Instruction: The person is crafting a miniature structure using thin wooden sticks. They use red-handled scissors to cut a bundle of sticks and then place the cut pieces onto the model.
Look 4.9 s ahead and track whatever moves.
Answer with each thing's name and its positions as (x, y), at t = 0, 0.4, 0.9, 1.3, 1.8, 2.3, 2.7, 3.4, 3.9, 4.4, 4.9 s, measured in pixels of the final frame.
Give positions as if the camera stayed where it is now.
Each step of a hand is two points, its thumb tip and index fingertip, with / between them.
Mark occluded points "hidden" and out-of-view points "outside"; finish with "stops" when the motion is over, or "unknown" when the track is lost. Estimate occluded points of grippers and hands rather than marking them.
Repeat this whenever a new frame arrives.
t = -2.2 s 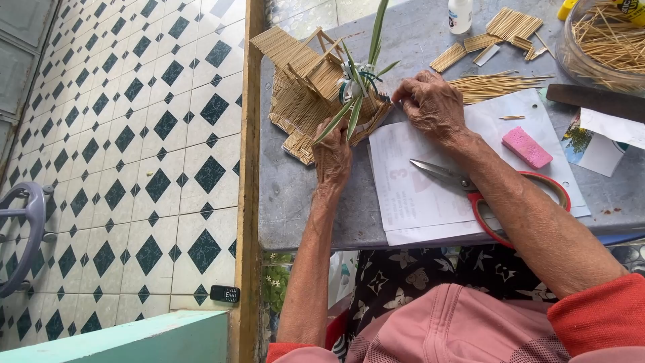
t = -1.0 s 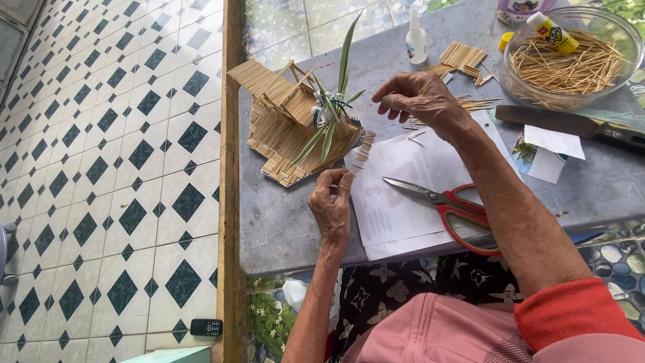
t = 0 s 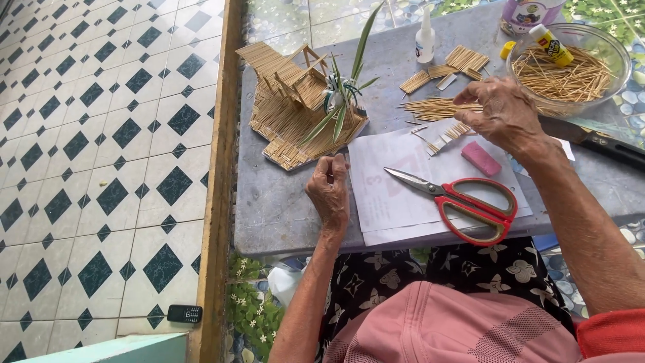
left hand: (339, 157)/(345, 172) (310, 161)/(302, 150) (287, 171)/(275, 158) (302, 165)/(295, 156) (338, 158)/(330, 148) (335, 157)/(331, 152) (334, 156)/(331, 151) (332, 153)/(327, 150) (335, 154)/(330, 151) (336, 155)/(331, 154) (338, 155)/(332, 156)
right hand: (458, 112)/(458, 102) (393, 127)/(391, 126) (356, 217)/(353, 218) stops

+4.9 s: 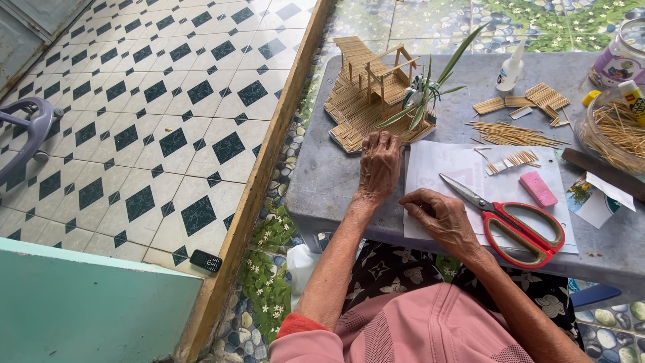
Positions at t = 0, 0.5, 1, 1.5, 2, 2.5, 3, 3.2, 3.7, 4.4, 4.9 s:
left hand: (403, 147)/(398, 146) (401, 143)/(397, 144) (338, 133)/(339, 134) (320, 108)/(320, 107) (321, 104)/(321, 106) (321, 104)/(322, 107) (323, 104)/(322, 109) (322, 104)/(321, 110) (320, 106)/(319, 114) stops
right hand: (405, 203)/(402, 201) (406, 202)/(402, 199) (407, 201)/(403, 200) (433, 157)/(437, 133) (437, 139)/(449, 117) (440, 136)/(450, 114) (447, 129)/(454, 110) (447, 130)/(452, 111) (447, 130)/(442, 116) (447, 126)/(440, 115) (454, 128)/(454, 111)

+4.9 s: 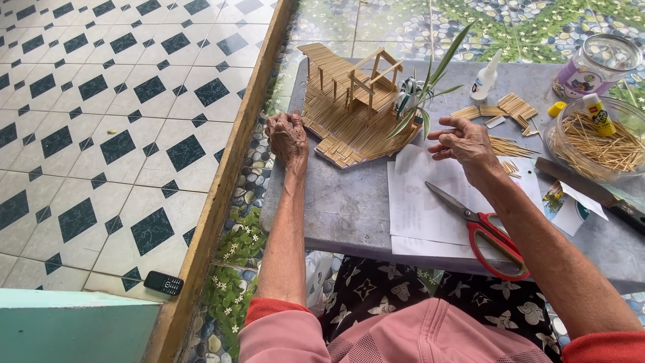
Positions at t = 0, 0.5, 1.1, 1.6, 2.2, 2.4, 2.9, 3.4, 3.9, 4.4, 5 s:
left hand: (295, 111)/(295, 122) (294, 114)/(293, 122) (347, 95)/(348, 102) (359, 86)/(361, 91) (363, 86)/(357, 96) (363, 86)/(356, 97) (328, 103)/(329, 105) (290, 130)/(294, 130) stops
right hand: (441, 139)/(439, 121) (415, 198)/(410, 194) (412, 198)/(406, 196) (413, 199)/(407, 196) (413, 200)/(408, 197) (413, 201)/(408, 197) (413, 201)/(407, 198) (415, 201)/(409, 198) (416, 203)/(408, 201) stops

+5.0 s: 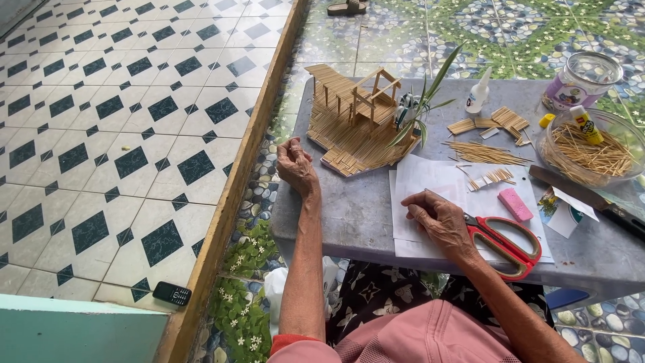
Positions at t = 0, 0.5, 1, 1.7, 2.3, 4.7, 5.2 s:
left hand: (293, 141)/(298, 140) (294, 141)/(297, 140) (294, 141)/(298, 141) (294, 141)/(298, 141) (294, 142)/(299, 141) (362, 131)/(358, 130) (374, 134)/(366, 131)

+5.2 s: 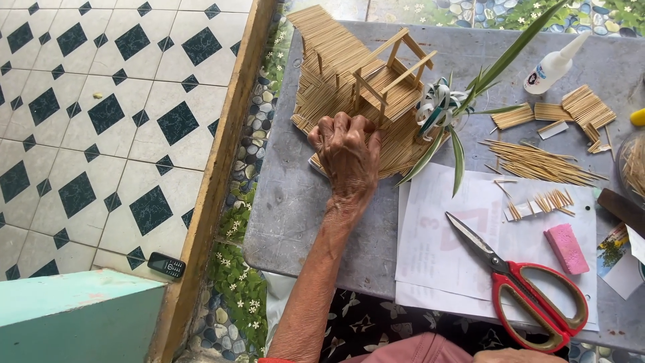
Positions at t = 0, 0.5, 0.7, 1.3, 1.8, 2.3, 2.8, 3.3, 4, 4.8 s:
left hand: (381, 135)/(370, 131) (375, 131)/(362, 129) (369, 131)/(359, 134) (372, 133)/(364, 132) (377, 128)/(366, 125) (367, 127)/(363, 128) (327, 114)/(326, 109) (326, 114)/(327, 110) (315, 112)/(318, 106) (267, 98)/(274, 91)

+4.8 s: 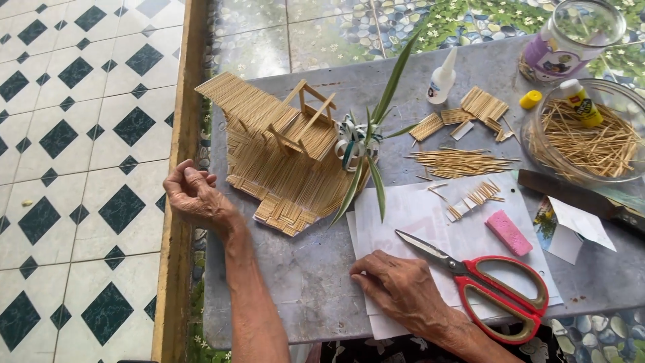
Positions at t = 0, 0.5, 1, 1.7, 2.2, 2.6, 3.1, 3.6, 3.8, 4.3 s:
large square panel of glued sticks: (484, 105) (484, 105) (484, 105) (484, 105) (484, 105) (484, 105) (479, 119) (494, 105) (491, 115) (421, 228)
left hand: (186, 172)/(191, 164) (187, 174)/(191, 166) (187, 174)/(192, 168) (190, 171)/(194, 164) (194, 168)/(197, 162) (195, 168)/(200, 161) (197, 166)/(201, 160) (199, 166)/(203, 160) (191, 168)/(199, 160) (188, 168)/(201, 172)
right hand: (354, 274)/(356, 274) (378, 287)/(382, 287) (483, 129)/(482, 125) (454, 115)/(453, 108) (473, 100)/(469, 96) (473, 100)/(469, 96) (478, 127)/(485, 101) (505, 95)/(506, 88) (499, 108)/(499, 97) (435, 234)/(425, 226)

